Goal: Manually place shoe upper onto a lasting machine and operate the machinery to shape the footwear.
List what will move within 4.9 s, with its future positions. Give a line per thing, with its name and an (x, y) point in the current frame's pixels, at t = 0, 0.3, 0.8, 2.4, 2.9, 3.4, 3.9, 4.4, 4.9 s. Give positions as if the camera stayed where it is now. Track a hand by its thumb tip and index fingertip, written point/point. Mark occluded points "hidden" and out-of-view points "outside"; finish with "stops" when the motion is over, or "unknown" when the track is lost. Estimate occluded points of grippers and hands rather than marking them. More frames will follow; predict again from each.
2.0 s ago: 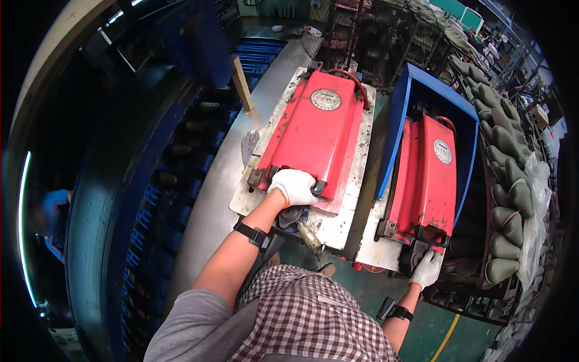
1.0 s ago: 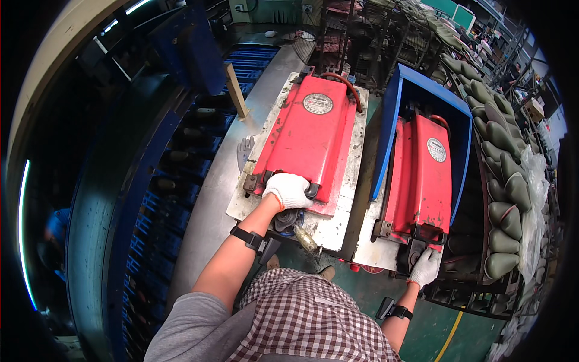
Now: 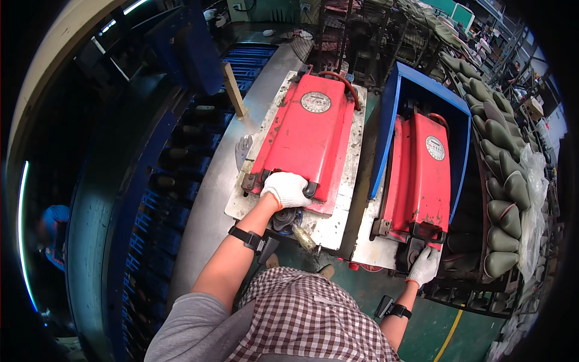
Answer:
red press lid with round badge: (303, 140) (303, 140) (303, 140) (303, 140) (303, 140) (302, 140) (301, 138) (295, 112) (305, 81)
tape-wrapped locking lever: (304, 238) (304, 238) (304, 238) (304, 238) (301, 233) (277, 252) (270, 246) (263, 240) (257, 234)
right hand: (429, 247)/(432, 247) (429, 247)/(432, 247) (430, 246)/(432, 247) (424, 248)/(427, 244) (293, 237)/(299, 238) (278, 236)/(276, 249) (260, 233)/(254, 245) (297, 180)/(313, 166) (306, 159)/(322, 144)

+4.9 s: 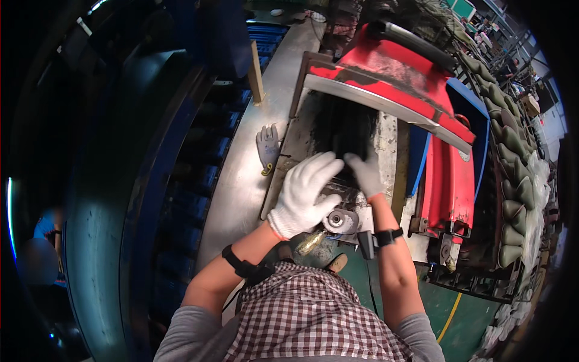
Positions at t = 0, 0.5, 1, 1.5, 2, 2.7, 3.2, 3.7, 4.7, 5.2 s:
red press lid with round badge: (394, 81) (394, 81) (394, 81) (394, 81) (394, 81) (394, 81) (394, 81) (401, 100) (349, 133) (352, 135)
tape-wrapped locking lever: (310, 243) (310, 243) (310, 243) (310, 243) (310, 243) (310, 243) (310, 243) (310, 243) (318, 249) (367, 243)
tape-wrapped locking lever: (451, 263) (451, 263) (451, 263) (451, 263) (451, 263) (451, 263) (451, 263) (451, 263) (451, 263) (438, 266)
black shoe on green last: (349, 136) (254, 196) (187, 198) (179, 197) (179, 197) (179, 197) hidden hidden hidden hidden
black shoe on green last: hidden hidden hidden hidden (166, 236) (205, 228) (347, 142) (345, 138) hidden hidden
left hand: (334, 196)/(337, 161) (236, 203)/(251, 188) (175, 186)/(178, 189) (157, 234)/(163, 233) (154, 232)/(163, 230) (195, 239)/(211, 224) (276, 158)/(241, 113) (417, 53)/(419, 21) (360, 202)/(350, 193) (369, 184)/(359, 182)
right hand: (350, 156)/(362, 139) (285, 227)/(284, 192) (320, 212)/(321, 194) (322, 212)/(322, 196) (320, 212)/(321, 199) (292, 223)/(291, 202) (334, 153)/(356, 133) (330, 150)/(351, 133) (318, 237)/(299, 236) (442, 253)/(445, 247)

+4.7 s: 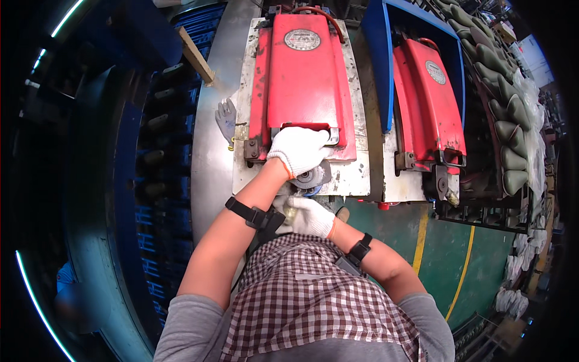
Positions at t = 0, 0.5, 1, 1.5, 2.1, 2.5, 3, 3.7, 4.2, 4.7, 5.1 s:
red press lid with round badge: (432, 104) (432, 104) (432, 104) (470, 92) (450, 46) stops
tape-wrapped locking lever: (289, 211) (308, 201) stops
tape-wrapped locking lever: (452, 197) (439, 203) (426, 207) stops
black shoe on green last: hidden hidden hidden hidden (427, 134) (261, 177) (180, 219) (159, 207) (159, 207) hidden hidden
black shoe on green last: hidden hidden hidden hidden hidden hidden hidden (165, 251) (164, 256) (233, 201) (397, 134)
left hand: (328, 150)/(317, 143) (330, 128)/(320, 129) (416, 178)/(424, 164) (480, 123)/(485, 107) (409, 154)/(384, 123) (264, 199)/(273, 172) (168, 214)/(174, 213) (151, 250)/(160, 246) (161, 261)/(165, 252) (245, 260)/(260, 218) (387, 172)/(384, 161)
right hand: (294, 198)/(276, 201) (439, 187)/(442, 181) (425, 212)/(427, 213) (415, 135)/(433, 117) (451, 162)/(427, 153) (328, 196)/(312, 168) (320, 183)/(313, 169) (330, 183)/(320, 171) (324, 183)/(315, 170) (309, 215)/(298, 180) (433, 162)/(411, 135)

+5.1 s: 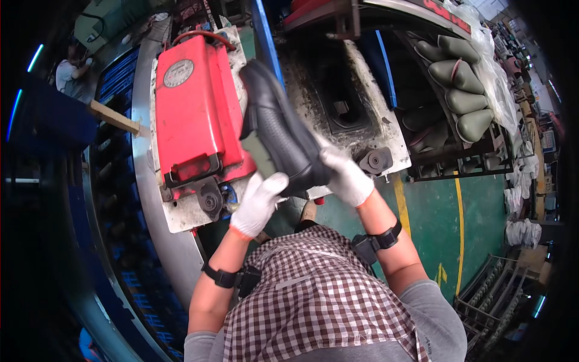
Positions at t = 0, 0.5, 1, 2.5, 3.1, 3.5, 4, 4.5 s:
red press lid with round badge: (371, 11) (371, 11) outside (338, 77) stops
tape-wrapped locking lever: (365, 193) (365, 193) (365, 193) (397, 170) stops
black shoe on green last: (279, 134) (342, 87) (339, 81) hidden hidden hidden hidden hidden
left hand: (280, 178)/(285, 162) (274, 41)/(234, 7) outside (329, 155)/(342, 139) (229, 174)/(212, 173) (233, 175)/(215, 172) (231, 176)/(214, 172) (228, 176)/(212, 173)
right hand: (322, 153)/(300, 127) (339, 103)/(357, 79) (334, 106)/(352, 81) (404, 165)/(402, 163) (227, 216)/(235, 207) (229, 212)/(233, 203) stops

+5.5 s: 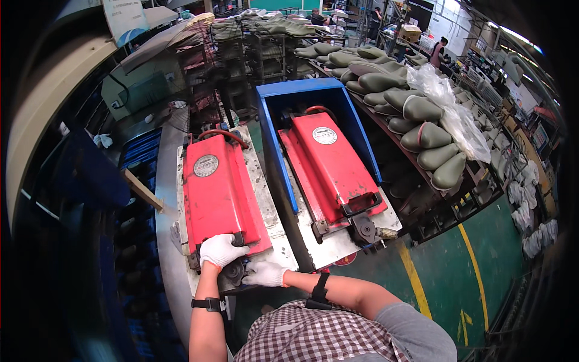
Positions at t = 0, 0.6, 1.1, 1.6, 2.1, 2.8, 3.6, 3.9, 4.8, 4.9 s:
red press lid with round badge: (217, 197) (217, 197) (217, 197) (217, 197) (217, 197) (217, 197) (214, 201) (206, 203) (156, 189) (156, 189)
black shoe on green last: hidden hidden hidden hidden hidden hidden hidden hidden (213, 212) (206, 224)
left hand: (249, 251)/(234, 249) (251, 251)/(234, 249) (251, 251)/(234, 248) (250, 251)/(235, 248) (251, 251)/(234, 249) (253, 250)/(234, 248) (254, 245)/(239, 245) (243, 237)/(228, 235) (184, 273)/(177, 257) (181, 276)/(186, 265)
right hand: (244, 280)/(250, 273) (245, 281)/(252, 273) (245, 281)/(252, 273) (245, 280)/(251, 274) (245, 280)/(252, 274) (248, 278)/(255, 281) (227, 291)/(234, 306) (245, 293)/(250, 296) (220, 214)/(228, 198) (215, 228)/(216, 214)

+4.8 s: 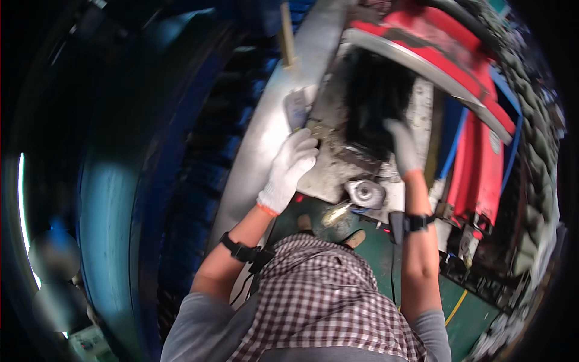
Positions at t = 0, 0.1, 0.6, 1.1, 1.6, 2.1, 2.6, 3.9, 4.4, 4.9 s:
red press lid with round badge: (434, 63) (434, 63) (434, 63) hidden hidden hidden hidden (404, 110) (392, 110) (422, 123)
tape-wrapped locking lever: (336, 214) (336, 214) (336, 214) (336, 214) (336, 214) (336, 214) (336, 214) (335, 217) (361, 233) (392, 223)
black shoe on green last: (375, 113) (368, 122) (230, 173) (202, 168) (196, 167) (196, 167) (196, 167) hidden hidden hidden
black shoe on green last: hidden hidden hidden hidden (181, 202) (201, 209) (355, 125) hidden hidden hidden
left hand: (312, 160)/(308, 133) (298, 158)/(302, 145) (220, 170)/(224, 167) (184, 165)/(192, 167) (166, 197)/(173, 194) (192, 218)/(209, 205) (297, 144)/(286, 107) (413, 170)/(396, 158) (390, 179)/(374, 167) (418, 163)/(418, 161)
right hand: (384, 123)/(392, 111) (383, 137)/(379, 119) (354, 180)/(359, 158) (366, 186)/(367, 173) (369, 188)/(369, 172) (352, 189)/(353, 174) (358, 140)/(373, 120) (335, 226)/(327, 215) (347, 213)/(336, 218) (469, 242)/(472, 238)

